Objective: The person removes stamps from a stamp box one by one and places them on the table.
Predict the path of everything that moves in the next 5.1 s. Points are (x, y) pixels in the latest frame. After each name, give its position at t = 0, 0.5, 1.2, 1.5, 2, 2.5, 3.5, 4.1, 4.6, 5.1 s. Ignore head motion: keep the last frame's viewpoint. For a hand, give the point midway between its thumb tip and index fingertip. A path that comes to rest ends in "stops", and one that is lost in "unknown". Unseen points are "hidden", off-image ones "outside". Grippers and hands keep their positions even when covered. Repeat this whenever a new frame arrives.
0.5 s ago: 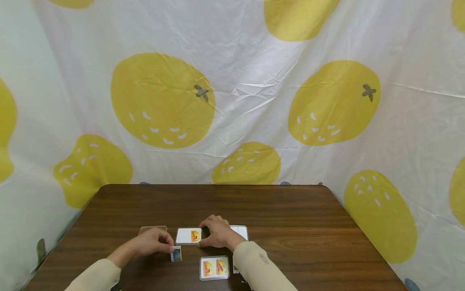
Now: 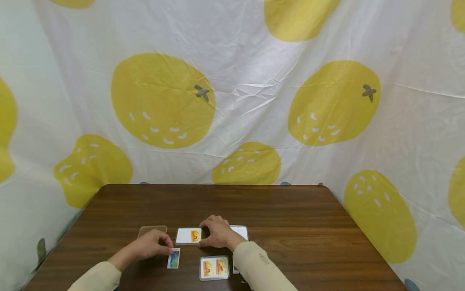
left hand: (179, 246) (178, 246) (180, 240) (182, 233) (187, 224) (191, 221) (197, 225) stops

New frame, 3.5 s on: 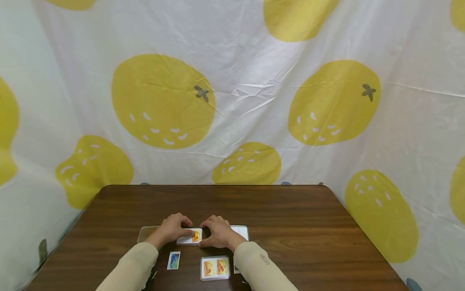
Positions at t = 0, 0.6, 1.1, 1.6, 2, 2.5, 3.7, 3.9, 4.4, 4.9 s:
orange-yellow stamp: (196, 236) (196, 236) (196, 234) (194, 232) (194, 231) (195, 230) (193, 225) (193, 225) (193, 227) (191, 233)

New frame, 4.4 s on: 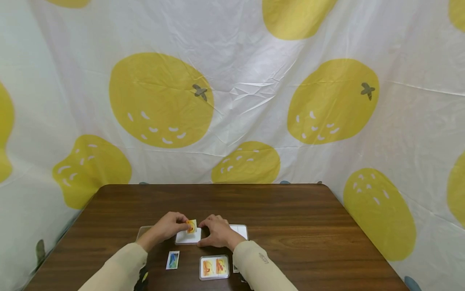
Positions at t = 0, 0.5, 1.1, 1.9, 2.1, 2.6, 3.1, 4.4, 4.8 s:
orange-yellow stamp: (192, 226) (190, 233) (190, 244) (188, 255) (188, 257) stops
left hand: (195, 223) (193, 228) (193, 239) (191, 250) (191, 251) (190, 252) (191, 246) (172, 229) (158, 226)

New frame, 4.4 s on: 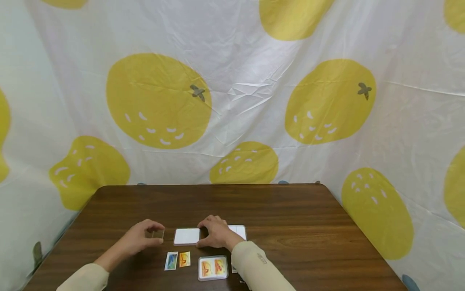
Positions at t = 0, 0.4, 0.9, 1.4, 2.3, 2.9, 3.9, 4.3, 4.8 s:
clear plastic box lid: (154, 234) (154, 234) (154, 234) (150, 235) (158, 230) (174, 227) (187, 231) (187, 234) (187, 236)
left hand: (170, 230) (156, 227) (153, 228) (154, 231) (162, 227) (177, 224) (187, 226) (187, 230) (187, 231)
right hand: (201, 231) (201, 231) (201, 231) (201, 232) (201, 227) (195, 222) (201, 227) (201, 230) (200, 231)

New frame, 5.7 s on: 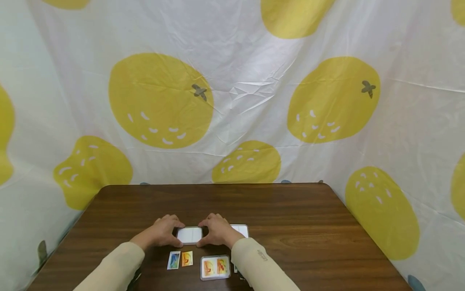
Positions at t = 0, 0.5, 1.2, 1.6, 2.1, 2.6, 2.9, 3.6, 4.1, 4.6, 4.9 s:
left hand: (189, 231) (189, 231) (190, 227) (191, 221) (193, 222) (198, 227) (203, 235) (210, 253) (211, 258) stops
right hand: (202, 230) (202, 230) (204, 228) (206, 225) (215, 225) (221, 235) (224, 241) (227, 254) (227, 257) stops

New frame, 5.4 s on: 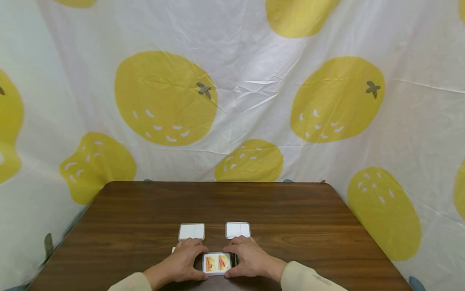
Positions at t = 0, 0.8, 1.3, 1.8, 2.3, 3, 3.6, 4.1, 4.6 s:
clear plastic box lid: (217, 263) (217, 263) (216, 264) (216, 264) (216, 264) (216, 263) (216, 261) (217, 260) (231, 257)
right hand: (227, 256) (227, 256) (226, 257) (226, 257) (225, 257) (225, 256) (225, 255) (229, 252) (239, 251)

